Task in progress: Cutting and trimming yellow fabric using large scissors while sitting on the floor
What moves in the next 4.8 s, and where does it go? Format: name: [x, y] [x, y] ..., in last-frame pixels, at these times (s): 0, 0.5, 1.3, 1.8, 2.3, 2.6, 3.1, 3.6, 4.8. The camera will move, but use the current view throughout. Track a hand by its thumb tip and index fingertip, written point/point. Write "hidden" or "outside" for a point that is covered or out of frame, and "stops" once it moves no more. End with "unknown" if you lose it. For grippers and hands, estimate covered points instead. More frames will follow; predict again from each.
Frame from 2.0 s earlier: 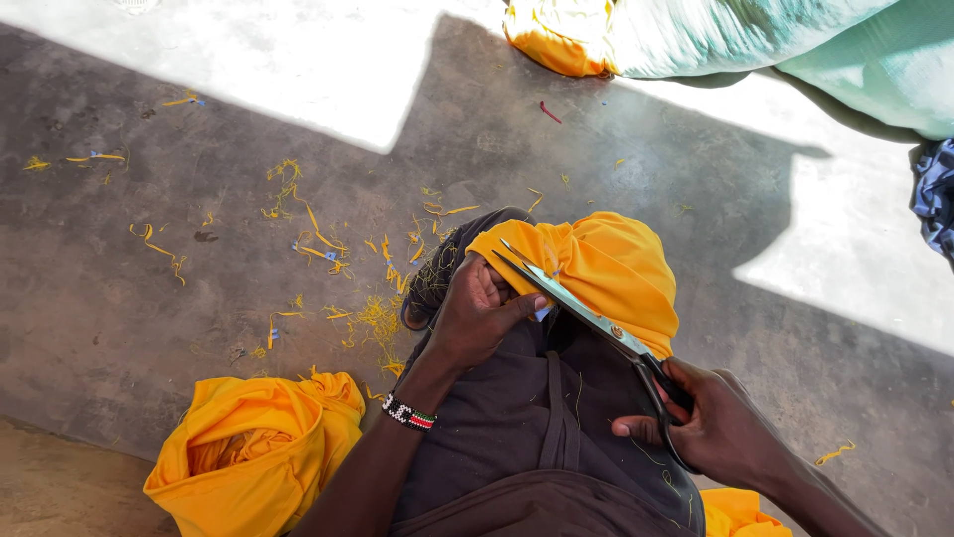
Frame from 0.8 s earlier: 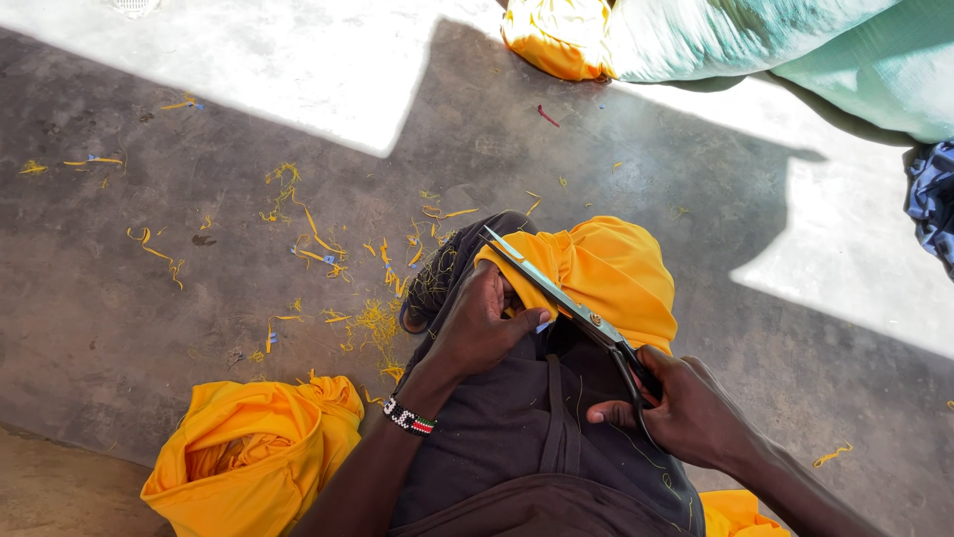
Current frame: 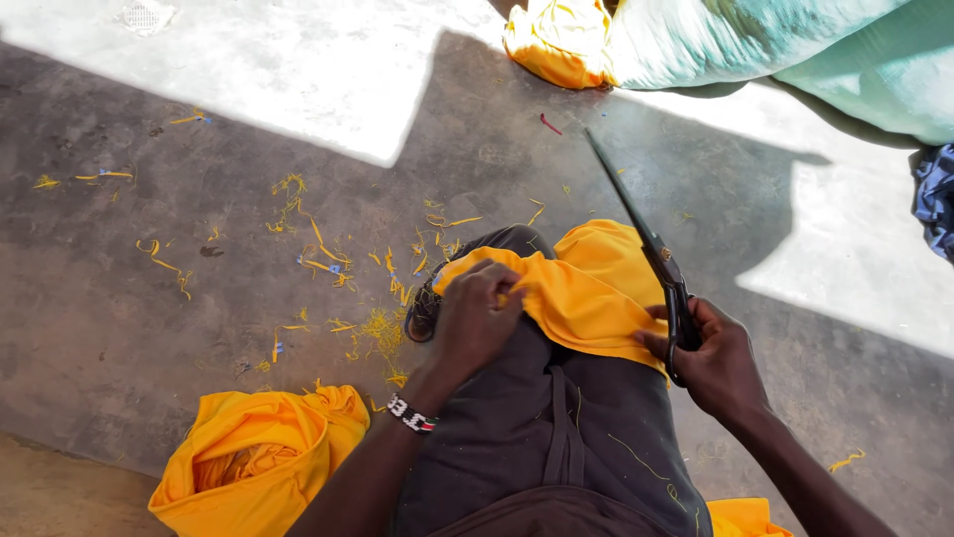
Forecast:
large black-handled scissors: [657, 257] [829, 231] [764, 204] [658, 243] [681, 293] [659, 263] [615, 211] [610, 224] [616, 247]
yellow polo shirt: [578, 294] [708, 314] [571, 295] [563, 293] [589, 300] [573, 311] [567, 309] [562, 318] [562, 327]
left hand: [535, 303]/[527, 282] [599, 291]/[617, 216] [461, 290]/[465, 294] [533, 301]/[530, 273] [495, 322]/[508, 296] [552, 382]/[551, 359] [560, 331]/[560, 290] [571, 279]/[561, 267] [545, 259]/[551, 265]
right hand: [639, 343]/[666, 331] [841, 333]/[858, 317] [706, 282]/[733, 283] [622, 324]/[649, 318] [661, 383]/[680, 375] [629, 357]/[649, 341] [593, 291]/[613, 284] [595, 296]/[610, 285] [628, 327]/[659, 323]

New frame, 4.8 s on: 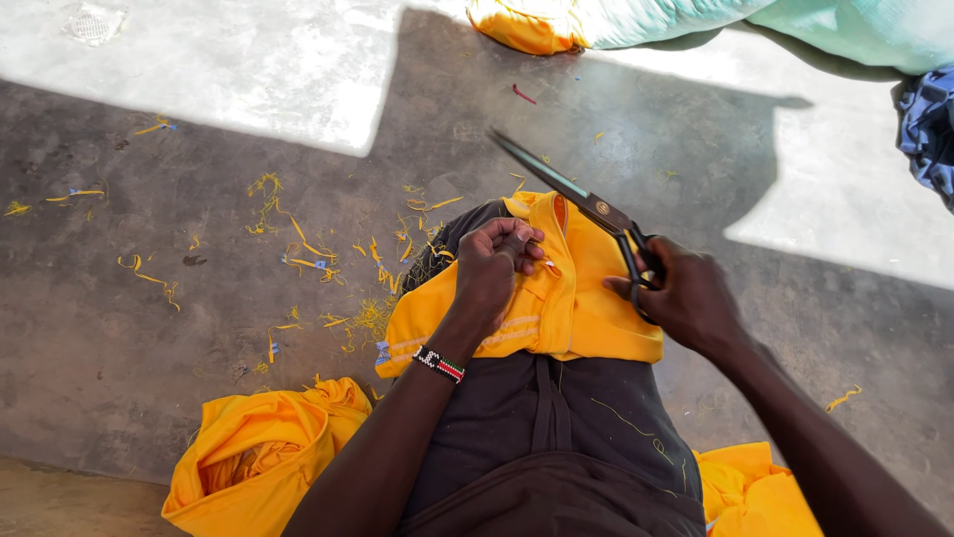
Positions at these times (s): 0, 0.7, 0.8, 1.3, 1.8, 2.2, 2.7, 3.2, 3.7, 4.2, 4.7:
large black-handled scissors: [596, 207] [668, 272] [660, 270] [627, 236] [526, 148] [565, 140] [562, 141] [562, 151] [571, 180] [647, 258] [621, 251]
left hand: [524, 228]/[531, 233] [522, 230]/[527, 234] [524, 232]/[528, 235] [491, 223]/[499, 226] [510, 234]/[498, 234] [513, 238]/[519, 237] [522, 244]/[515, 237] [509, 235]/[516, 241] [508, 230]/[519, 236] [500, 234]/[509, 238] [493, 234]/[501, 233]
right hand: [616, 287]/[647, 280] [695, 352]/[747, 310] [691, 344]/[738, 303] [635, 314]/[669, 313] [517, 225]/[538, 221] [544, 231]/[567, 224] [536, 228]/[560, 223] [538, 234]/[559, 230] [585, 261]/[614, 250] [679, 331]/[727, 301] [661, 315]/[702, 298]

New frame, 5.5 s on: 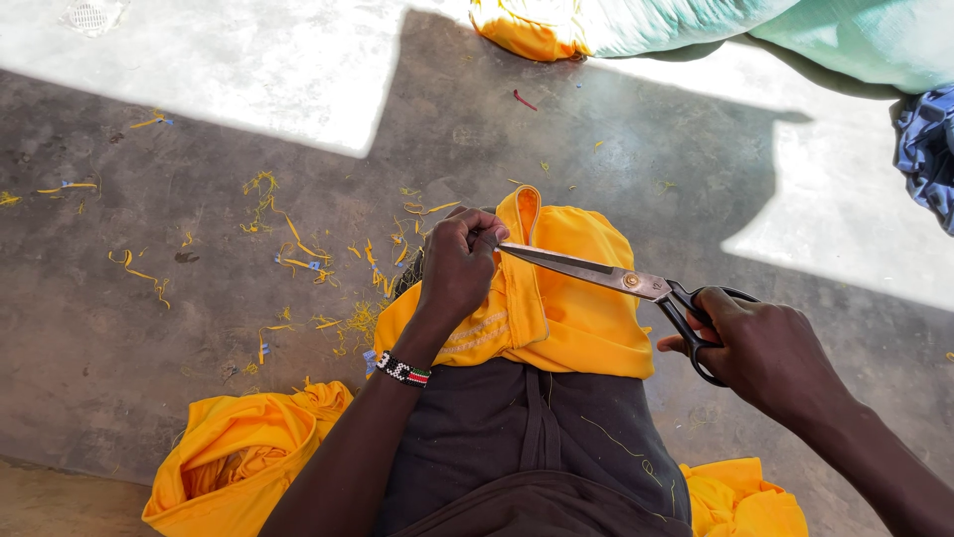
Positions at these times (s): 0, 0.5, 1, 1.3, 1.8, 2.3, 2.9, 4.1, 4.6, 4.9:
large black-handled scissors: [630, 280] [633, 279] [639, 262] [572, 218] [551, 189] [562, 206] [663, 289] [472, 170] [484, 187] [472, 186]
yellow polo shirt: [531, 298] [530, 297] [535, 296] [525, 296] [533, 292] [531, 297] [535, 302] [512, 304] [504, 307] [501, 306]
left hand: [496, 235]/[500, 239] [497, 237]/[501, 241] [453, 222]/[459, 218] [364, 233]/[362, 249] [533, 287]/[537, 290] [469, 280]/[475, 284] [423, 246]/[419, 241] [454, 285]/[456, 262] [425, 279]/[443, 287] [401, 276]/[414, 283]
right hand: [683, 349]/[712, 338] [666, 354]/[718, 331] [662, 343]/[711, 342] [573, 300]/[596, 304] [552, 286]/[569, 277] [561, 289]/[580, 284] [703, 371]/[768, 350] [480, 257]/[499, 249] [472, 256]/[497, 254] [460, 254]/[487, 249]

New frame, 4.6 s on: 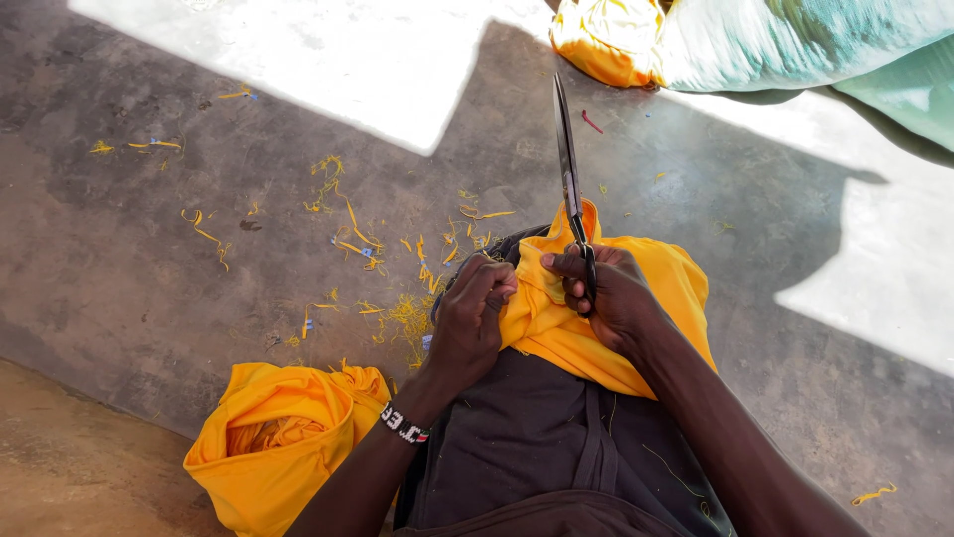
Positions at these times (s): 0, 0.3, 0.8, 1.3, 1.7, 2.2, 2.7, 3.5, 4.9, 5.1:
large black-handled scissors: [571, 195] [560, 193] [562, 194] [650, 231] [642, 232] [688, 291] [680, 301] [643, 301] [651, 330] [657, 312]
yellow polo shirt: [574, 316] [572, 315] [579, 313] [591, 308] [588, 309] [597, 309] [602, 309] [597, 306] [597, 314] [587, 314]
left hand: [504, 277]/[519, 287] [483, 270]/[494, 279] [525, 293]/[527, 294] [555, 273]/[560, 286] [556, 224]/[559, 228] [567, 280]/[558, 274] [574, 279]/[563, 275] [562, 302]/[552, 277] [524, 288]/[529, 282] [498, 259]/[501, 239]
right hand: [547, 262]/[572, 263] [537, 257]/[564, 257] [553, 270]/[571, 262] [653, 302]/[664, 299] [637, 298]/[649, 302] [695, 362]/[729, 366] [699, 374]/[724, 371] [681, 373]/[694, 357] [686, 392]/[719, 386] [673, 383]/[723, 382]

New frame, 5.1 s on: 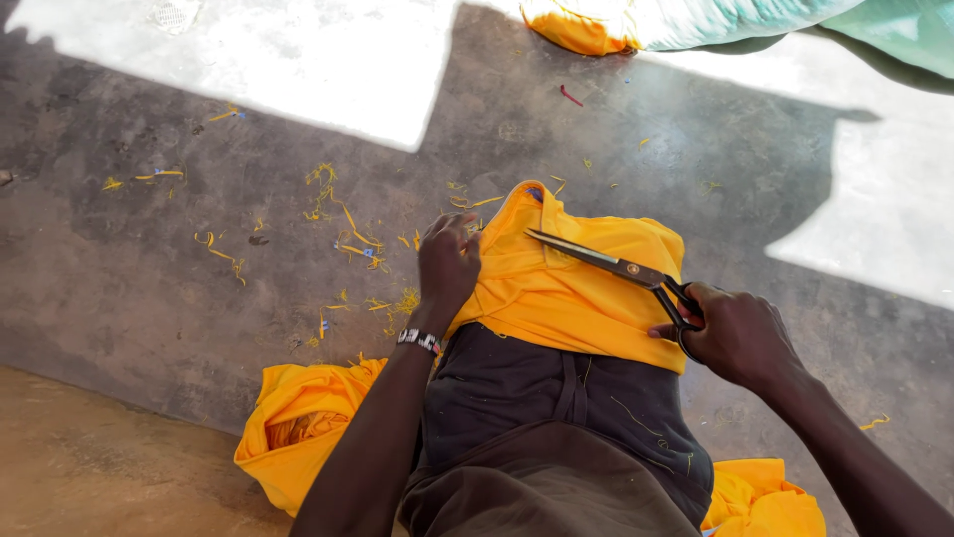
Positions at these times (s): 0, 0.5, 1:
large black-handled scissors: [632, 270] [603, 260] [608, 254]
left hand: [475, 237]/[475, 218] [476, 237]/[483, 237] [478, 239]/[485, 241]
right hand: [651, 336]/[700, 329] [630, 320]/[677, 304] [637, 314]/[679, 300]

